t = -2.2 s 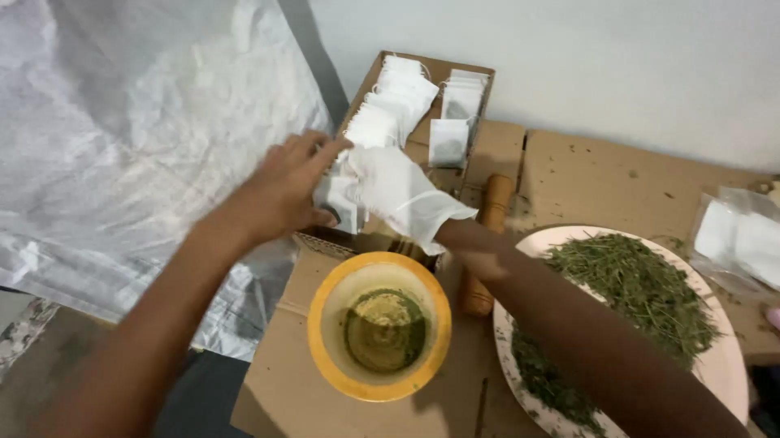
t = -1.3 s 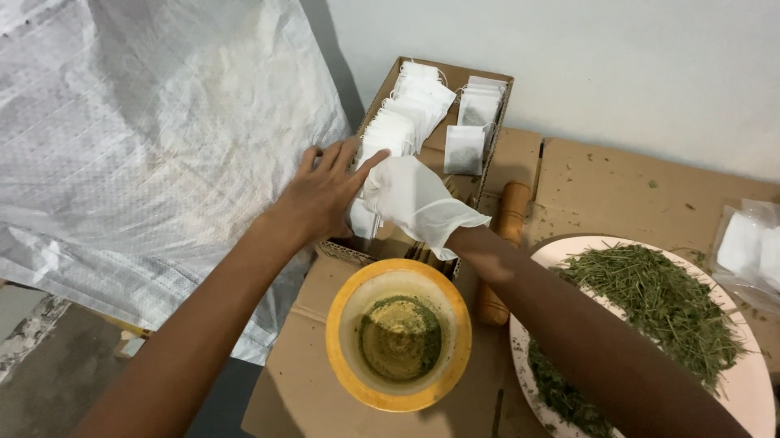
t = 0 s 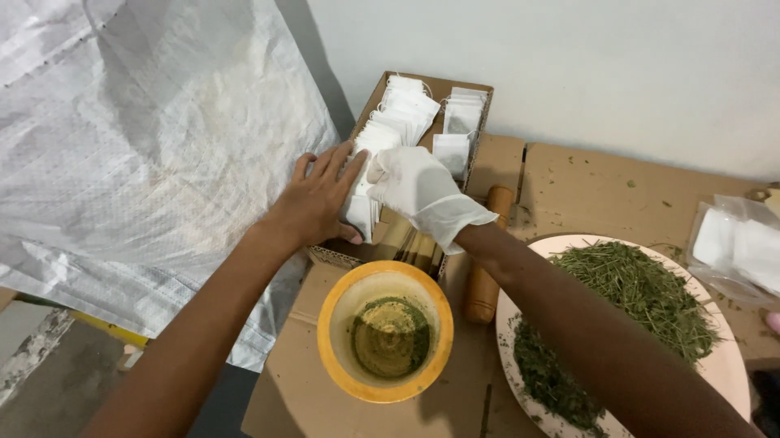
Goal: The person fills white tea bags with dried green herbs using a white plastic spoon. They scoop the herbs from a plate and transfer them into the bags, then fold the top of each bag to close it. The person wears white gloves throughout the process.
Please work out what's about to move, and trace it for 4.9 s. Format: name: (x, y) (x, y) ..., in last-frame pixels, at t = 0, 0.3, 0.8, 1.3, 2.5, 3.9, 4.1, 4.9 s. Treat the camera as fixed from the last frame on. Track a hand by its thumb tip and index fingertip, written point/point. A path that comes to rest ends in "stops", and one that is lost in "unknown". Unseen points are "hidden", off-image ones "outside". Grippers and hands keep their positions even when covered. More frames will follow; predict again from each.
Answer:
white tea bag: hidden hidden hidden hidden (751, 269) (776, 295) (696, 305) (632, 345)
left hand: (358, 245)/(363, 155) (379, 216)/(373, 154) (555, 274)/(576, 225) (713, 319)/(772, 260) (767, 281)/(762, 269) outside (741, 331)/(703, 285) (653, 347)/(647, 339)
right hand: (372, 175)/(373, 182) (413, 182)/(424, 166) (606, 271)/(620, 228) outside (759, 295)/(766, 295) outside (730, 307)/(727, 293) (682, 341)/(671, 329)

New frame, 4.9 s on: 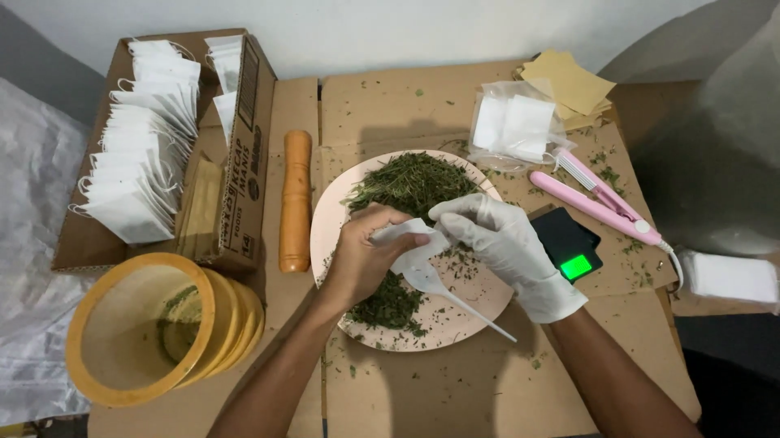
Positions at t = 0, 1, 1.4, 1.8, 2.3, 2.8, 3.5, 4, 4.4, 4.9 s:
white tea bag: (408, 240) (413, 245) (412, 232) (419, 242) (425, 239) (421, 243) (406, 227) (377, 199) (368, 207) (366, 216)
white plastic spoon: (453, 298) (453, 298) (453, 298) (453, 298) (453, 298) (453, 298) (453, 298) (449, 276) (452, 261) (460, 243)
left hand: (425, 235)/(419, 230) (415, 236)/(425, 233) (421, 228)/(422, 222) (419, 229)/(427, 227) (428, 234)/(434, 224) (424, 232)/(435, 229) (420, 245)/(412, 205) (393, 213)/(380, 172) (385, 216)/(372, 179) (380, 228)/(373, 189)
right hand: (441, 221)/(434, 214) (418, 272)/(420, 240) (417, 277)/(417, 226) (411, 276)/(411, 236) (422, 254)/(416, 243) (426, 245)/(413, 244) (441, 249)/(429, 217) (445, 293)/(439, 271) (461, 250)/(430, 242) (451, 218)/(449, 243)

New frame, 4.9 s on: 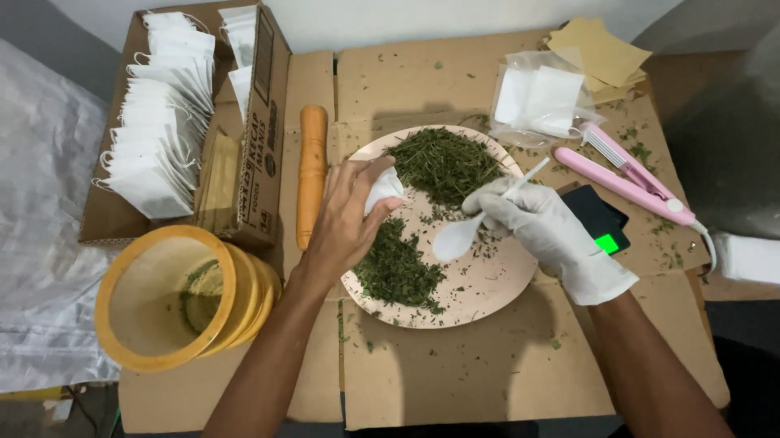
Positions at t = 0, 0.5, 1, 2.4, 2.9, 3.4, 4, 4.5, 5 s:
white tea bag: (384, 190) (398, 197) (401, 200) (412, 211) (390, 192) (379, 191) (375, 188) (386, 195) (398, 198)
white plastic spoon: (480, 218) (470, 241) (479, 220) (431, 184) (479, 178) (407, 197) (433, 202) (489, 165) (439, 172)
left hand: (398, 202)/(391, 162) (416, 217)/(402, 169) (417, 224)/(406, 170) (426, 229)/(418, 190) (394, 211)/(392, 161) (386, 209)/(381, 158) (386, 207)/(374, 156) (399, 214)/(388, 160) (413, 221)/(403, 170)
right hand: (472, 192)/(469, 218) (471, 212)/(469, 233) (483, 194)/(476, 213) (417, 179)/(414, 191) (495, 156)/(483, 164) (406, 181)/(403, 186) (439, 177)/(433, 196) (526, 129)/(500, 152) (436, 139)/(430, 162)

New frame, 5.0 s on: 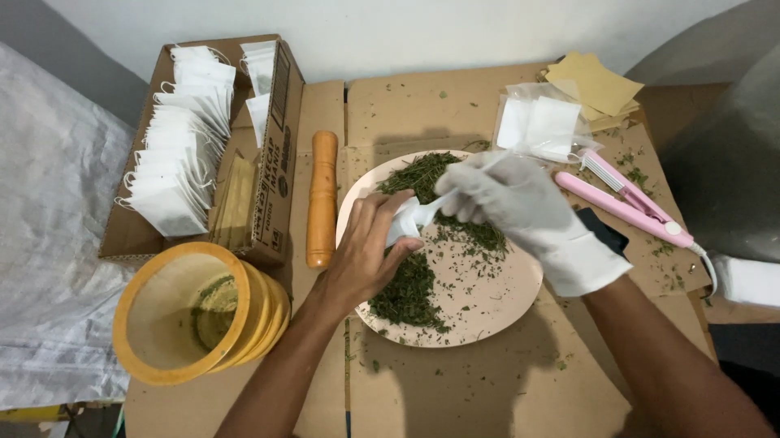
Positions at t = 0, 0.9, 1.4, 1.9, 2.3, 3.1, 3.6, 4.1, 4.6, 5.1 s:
white tea bag: (405, 221) (390, 212) stops
white plastic spoon: (445, 198) (479, 212) (443, 230) (444, 219) (448, 217) (459, 212) (428, 220) (468, 201) (424, 220) (435, 227)
left hand: (420, 244)/(409, 195) (401, 230)/(394, 183) (401, 230)/(391, 183) (398, 228)/(390, 180) (397, 228)/(389, 181) stops
right hand: (442, 166)/(436, 188) (490, 191)/(484, 201) (440, 223)/(437, 226) (449, 218)/(442, 215) (448, 210)/(445, 221) (461, 204)/(457, 214) (426, 212)/(423, 211) (471, 197)/(467, 194) (421, 212)/(422, 214) (438, 206)/(435, 218)

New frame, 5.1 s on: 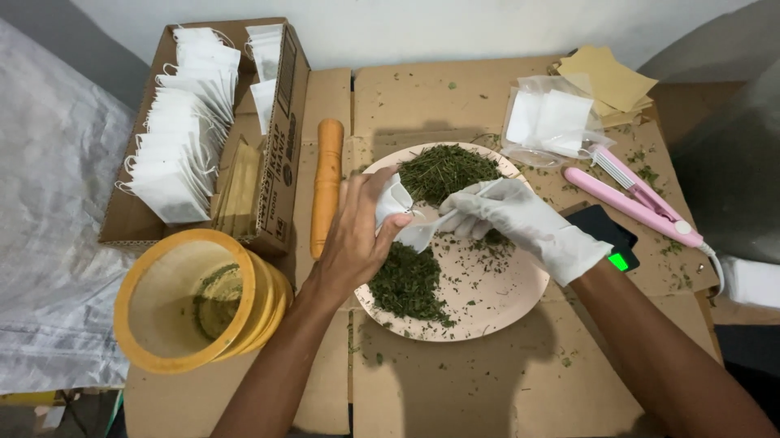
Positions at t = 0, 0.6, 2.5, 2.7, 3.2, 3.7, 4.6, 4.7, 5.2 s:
white plastic spoon: (444, 219) (494, 213) (495, 231) (478, 240) (473, 247) (505, 197) (427, 205) (443, 199) (486, 231)
left hand: (404, 219)/(393, 171) (400, 225)/(393, 172) (401, 223)/(401, 178) (402, 224)/(400, 180) (406, 225)/(403, 180) (414, 233)/(409, 187) (417, 225)/(405, 177) (416, 225)/(404, 176) (409, 219)/(396, 173)
right hand: (448, 198)/(443, 210) (512, 186)/(506, 194) (501, 203)/(496, 225) (483, 214)/(475, 238) (489, 219)/(476, 236) (527, 158)/(517, 170) (458, 190)/(443, 192) (486, 191)/(470, 190) (492, 213)/(485, 230)

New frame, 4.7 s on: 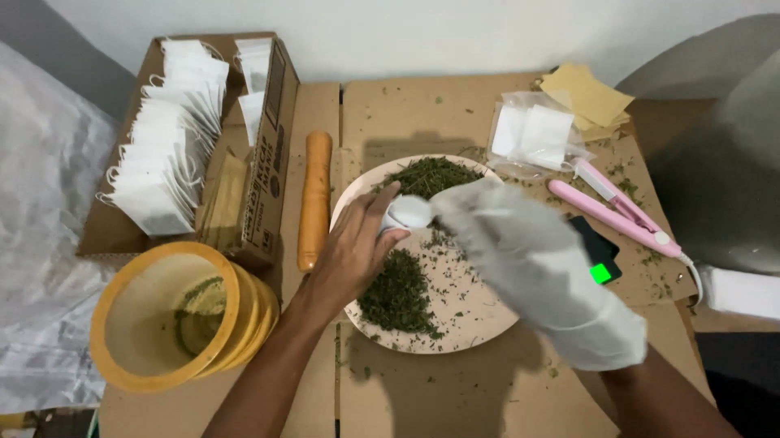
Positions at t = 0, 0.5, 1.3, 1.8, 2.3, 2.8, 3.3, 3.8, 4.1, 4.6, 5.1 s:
white plastic spoon: (433, 211) (475, 242) (475, 246) (471, 249) (474, 250) (470, 260) (474, 260) (475, 254) (474, 237) (493, 230) (494, 228)
right hand: (475, 203)/(459, 201) (481, 224)/(474, 241) (484, 224)/(475, 243) (474, 229)/(466, 244) (478, 230)/(473, 250) (476, 241)/(470, 244) (477, 241)/(471, 246) (480, 232)/(474, 241) (478, 227)/(471, 235) (500, 219)/(492, 232) (498, 222)/(493, 233)

